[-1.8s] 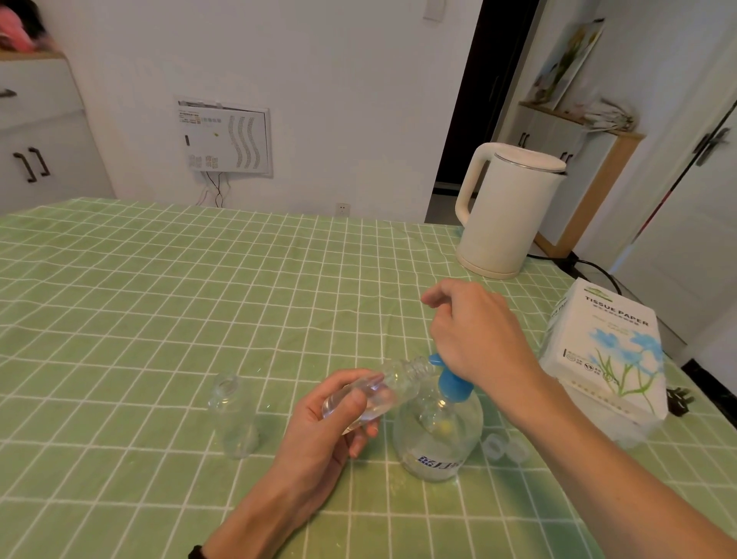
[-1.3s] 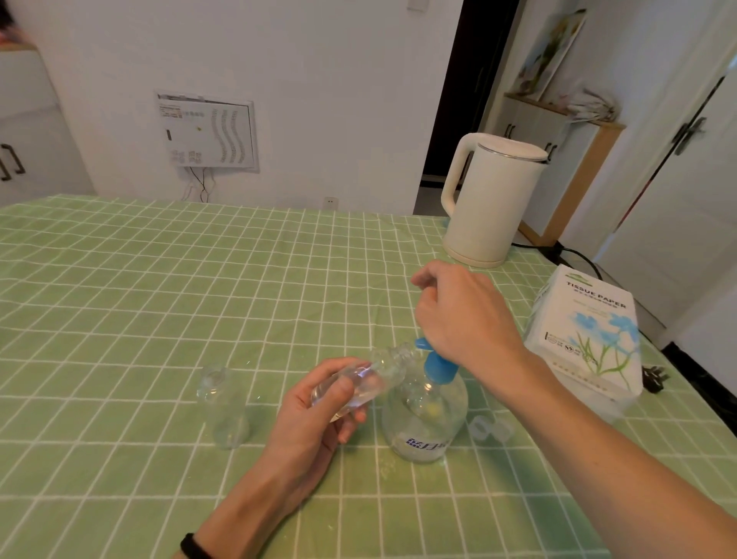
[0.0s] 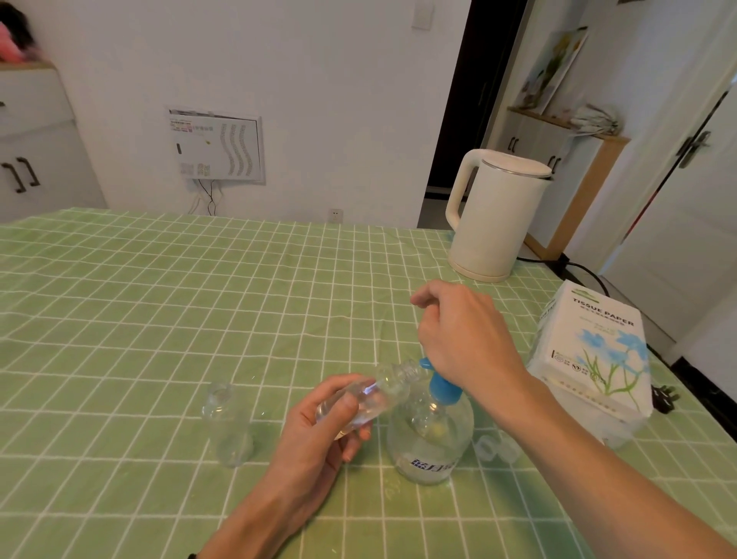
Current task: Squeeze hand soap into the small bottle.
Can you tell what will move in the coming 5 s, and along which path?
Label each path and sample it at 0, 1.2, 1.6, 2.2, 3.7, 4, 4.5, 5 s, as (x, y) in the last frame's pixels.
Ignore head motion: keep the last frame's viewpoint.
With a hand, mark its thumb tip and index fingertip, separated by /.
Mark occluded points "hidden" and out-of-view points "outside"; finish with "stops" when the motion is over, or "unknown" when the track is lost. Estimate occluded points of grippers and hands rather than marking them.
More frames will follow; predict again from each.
right hand: (436, 305)/(414, 296) (440, 302)/(418, 295) (442, 315)/(414, 312) (440, 319)/(412, 319) (441, 309)/(413, 307) (441, 315)/(410, 314) (438, 307)/(412, 306) (437, 308)/(412, 307)

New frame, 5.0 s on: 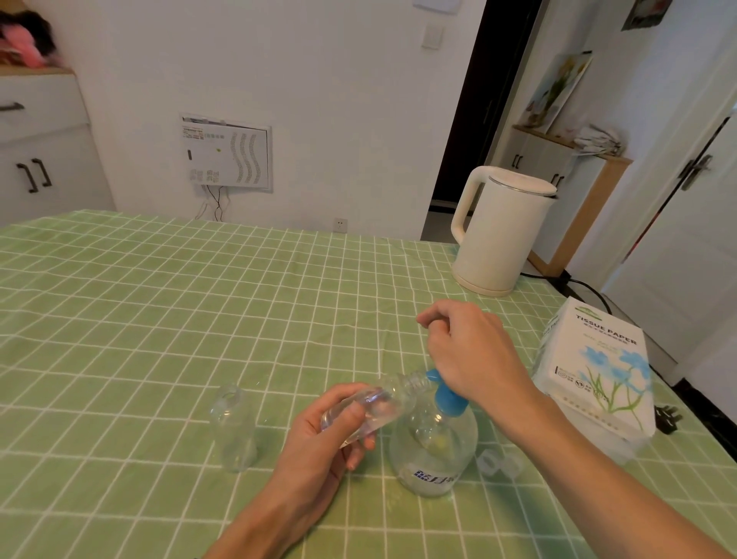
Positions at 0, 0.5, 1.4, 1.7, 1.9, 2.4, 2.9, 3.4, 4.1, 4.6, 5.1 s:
right hand: (443, 319)/(418, 318) (442, 326)/(416, 325) (435, 325)/(438, 297) (437, 333)/(431, 314) (439, 326)/(438, 304) (436, 328)/(439, 293) (440, 329)/(438, 300) (438, 322)/(438, 292) (440, 321)/(443, 287) (442, 321)/(448, 286) (441, 331)/(438, 305)

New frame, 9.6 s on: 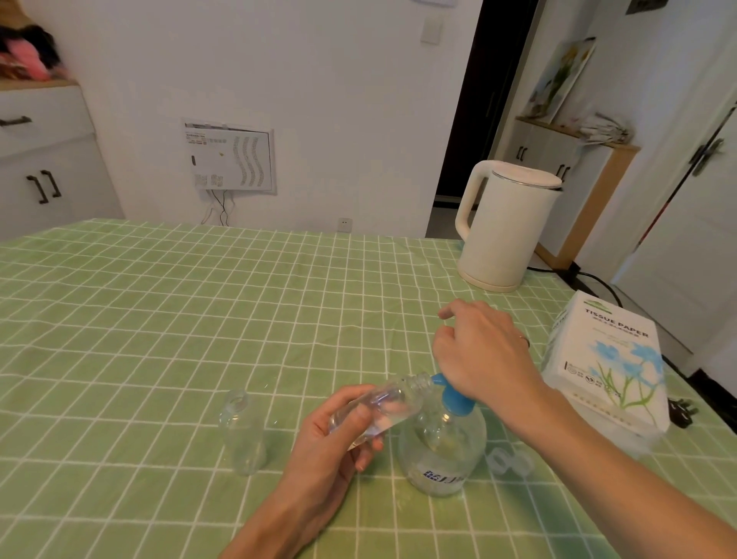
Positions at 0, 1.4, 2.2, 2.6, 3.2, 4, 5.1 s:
right hand: (447, 329)/(442, 312) (447, 315)/(448, 290) (444, 328)/(444, 307) (444, 320)/(446, 299) (446, 321)/(443, 301) (439, 320)/(435, 302) (444, 325)/(442, 311)

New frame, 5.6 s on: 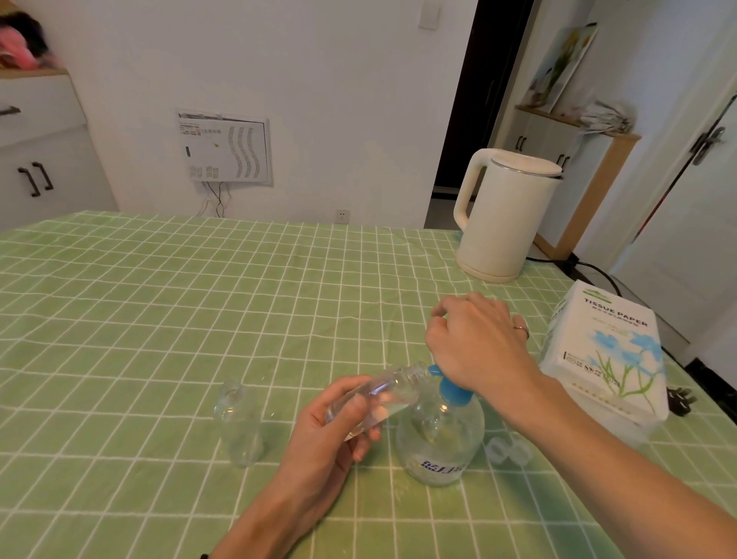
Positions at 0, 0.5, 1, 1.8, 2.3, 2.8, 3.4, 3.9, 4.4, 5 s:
right hand: (441, 321)/(434, 324) (440, 317)/(433, 317) (434, 309)/(443, 279) (435, 319)/(434, 303) (434, 313)/(433, 297) (438, 311)/(436, 300) (443, 313)/(437, 307) (439, 318)/(430, 319) stops

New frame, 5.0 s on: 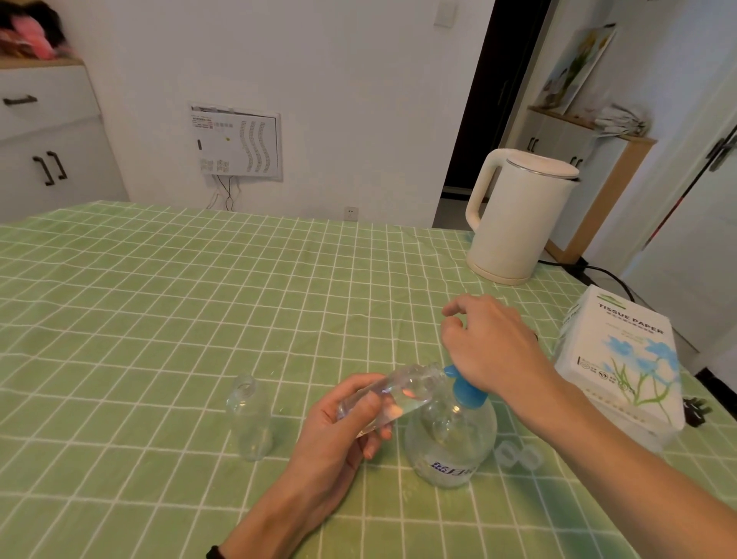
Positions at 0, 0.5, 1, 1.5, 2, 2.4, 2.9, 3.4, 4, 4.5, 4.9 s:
left hand: (390, 401)/(394, 385) (391, 403)/(394, 386) (390, 406)/(393, 387) (391, 406)/(394, 387) (391, 401)/(395, 384) (399, 431)/(397, 391) (389, 407)/(393, 378) (377, 404)/(399, 385) (376, 401)/(397, 382) stops
right hand: (450, 319)/(441, 315) (450, 310)/(445, 302) (453, 310)/(449, 301) (451, 318)/(444, 323) (452, 317)/(443, 326) (451, 310)/(444, 318) (451, 312)/(442, 319) (449, 311)/(439, 321) (450, 315)/(443, 326) stops

